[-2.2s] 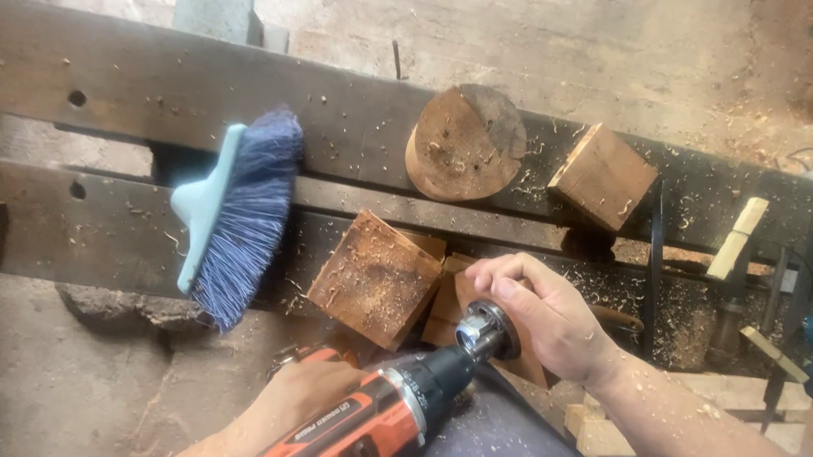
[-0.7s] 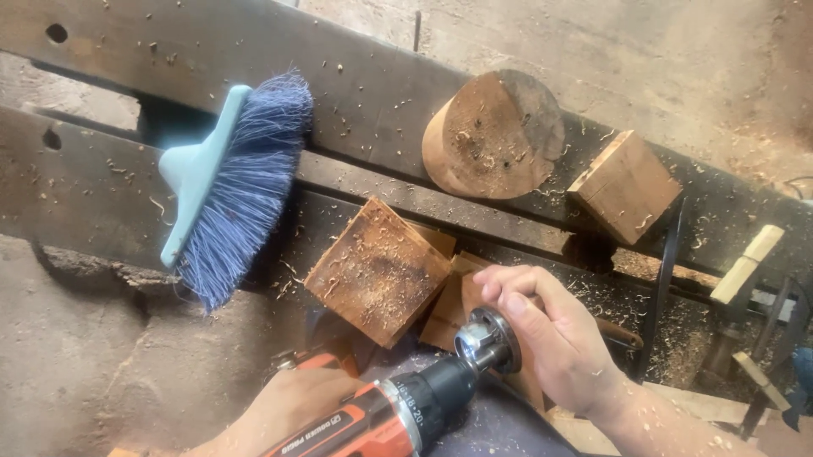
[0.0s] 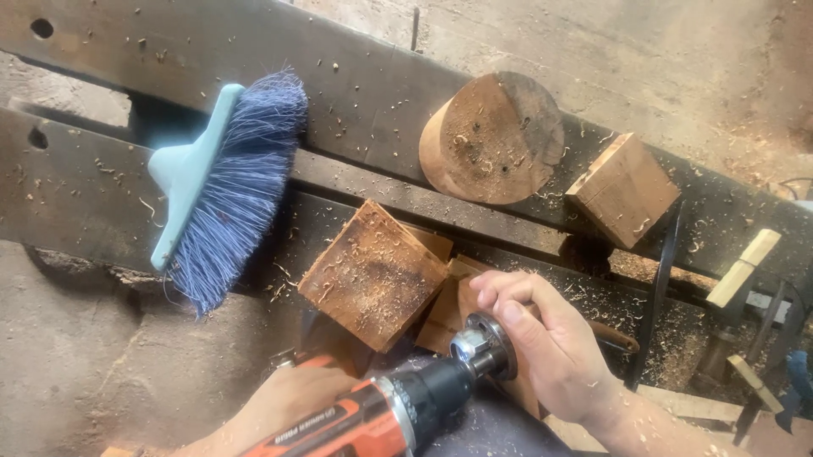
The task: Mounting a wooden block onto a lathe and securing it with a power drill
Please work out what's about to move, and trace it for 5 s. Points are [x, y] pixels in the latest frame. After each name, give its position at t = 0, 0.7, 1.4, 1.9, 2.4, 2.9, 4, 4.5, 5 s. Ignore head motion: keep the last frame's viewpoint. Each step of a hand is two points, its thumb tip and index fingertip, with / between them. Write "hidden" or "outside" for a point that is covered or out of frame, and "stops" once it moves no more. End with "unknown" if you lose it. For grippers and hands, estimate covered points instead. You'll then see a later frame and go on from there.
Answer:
orange and black cordless drill: [356, 425] [344, 430] [342, 437] [338, 444] [340, 450] [334, 445] outside outside outside
square wooden block with metal faceplate: [500, 343] [502, 353] [492, 364] [486, 371] [489, 371] [499, 374] [496, 380] [498, 378] [512, 373]
left hand: [367, 419]/[348, 414] [361, 433]/[356, 414] [357, 435]/[365, 416] [351, 449]/[352, 434] outside/[359, 437] outside/[351, 421] outside outside outside/[330, 456]
right hand: [509, 307]/[494, 317] [508, 305]/[485, 312] [493, 315]/[477, 318] [484, 319]/[464, 317] [487, 320]/[465, 315] [491, 323]/[473, 319] [494, 325]/[473, 326] [490, 318]/[474, 322] [536, 323]/[520, 302]

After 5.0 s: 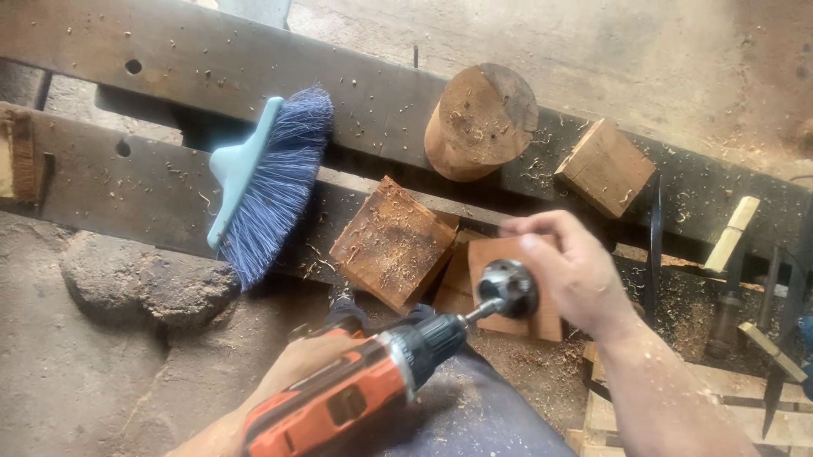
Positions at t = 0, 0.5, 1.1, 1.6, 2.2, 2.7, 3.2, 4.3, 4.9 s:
orange and black cordless drill: [346, 392] [338, 399] [475, 347] [527, 331] [502, 341] [523, 342] [457, 361] [204, 266] [118, 119]
square wooden block with metal faceplate: [513, 288] [496, 285] [511, 294] [521, 306] [491, 281] stops
left hand: [367, 382]/[360, 380] [384, 438]/[389, 397] [451, 380]/[432, 363] [526, 350]/[506, 347] [491, 362]/[478, 339] [523, 361]/[488, 354] [451, 371]/[419, 385] [265, 278]/[255, 225] [148, 144]/[144, 161]
right hand: [527, 238]/[514, 230] [547, 256]/[541, 251] [544, 280]/[516, 283] [565, 291]/[521, 284] [505, 241]/[501, 224] [503, 237]/[496, 233] [502, 239]/[496, 235] [492, 247]/[488, 245] [524, 235]/[526, 224]

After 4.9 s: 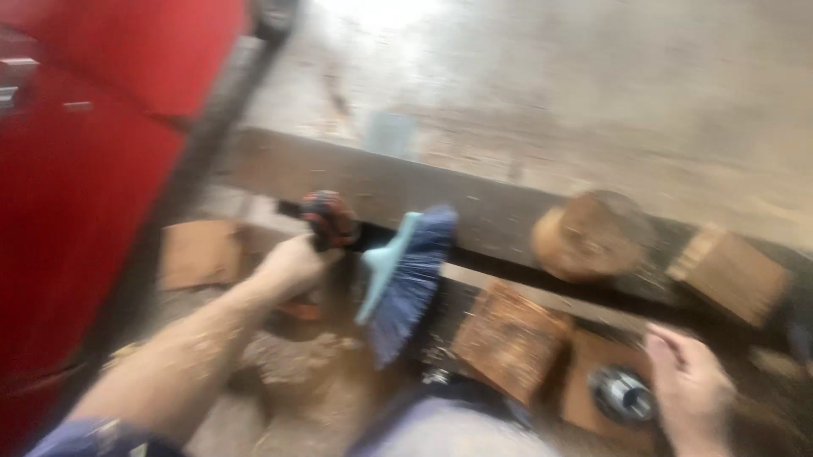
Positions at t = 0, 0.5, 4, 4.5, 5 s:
left hand: [340, 252]/[331, 262] [333, 253]/[323, 245] unknown
right hand: [656, 343]/[655, 331] [680, 452]/[690, 431] unknown

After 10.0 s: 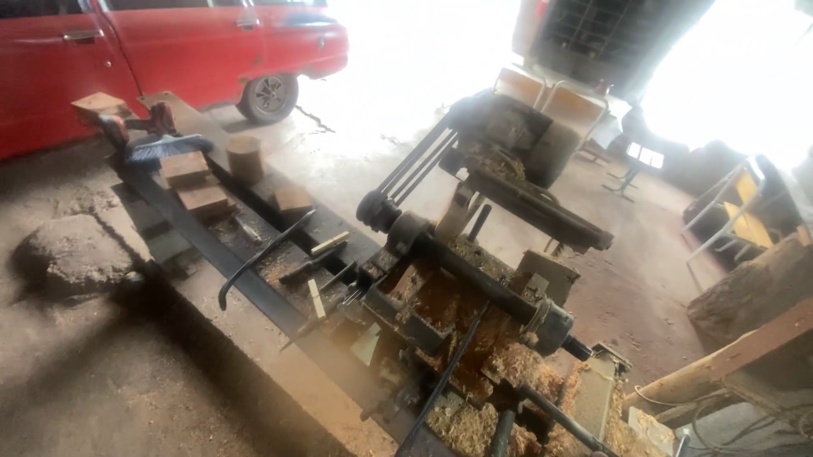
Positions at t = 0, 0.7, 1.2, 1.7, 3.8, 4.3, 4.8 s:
square wooden block with metal faceplate: hidden [519, 425] [655, 376] [616, 363] hidden hidden [612, 361]

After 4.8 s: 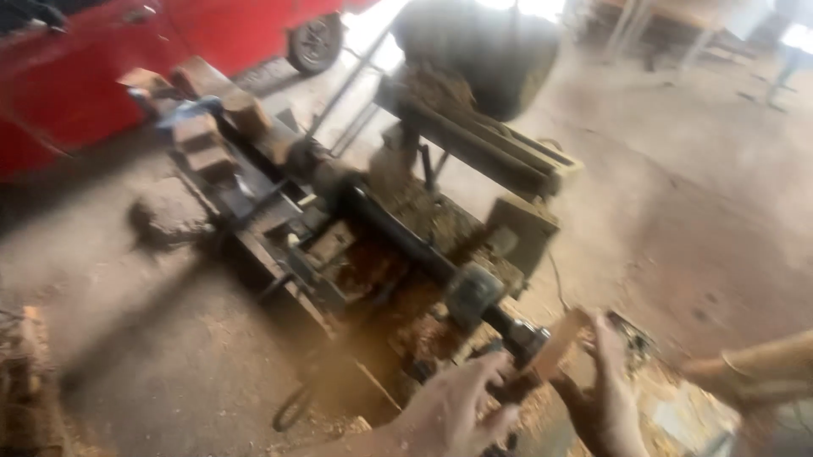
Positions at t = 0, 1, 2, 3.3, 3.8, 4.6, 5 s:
square wooden block with metal faceplate: [546, 352] [537, 348] [545, 347] [517, 337] [539, 354] [522, 333] [538, 345]
left hand: [514, 412]/[507, 356] [502, 398]/[498, 356] [476, 391]/[479, 359] [439, 390]/[442, 364] [321, 378]/[314, 390] [321, 378]/[303, 389] [326, 374]/[310, 390]
right hand: [551, 377]/[600, 325] [543, 365]/[577, 330] [542, 368]/[544, 373] [526, 350]/[540, 305] [538, 368]/[539, 386] [529, 367]/[561, 309] [516, 367]/[510, 367]

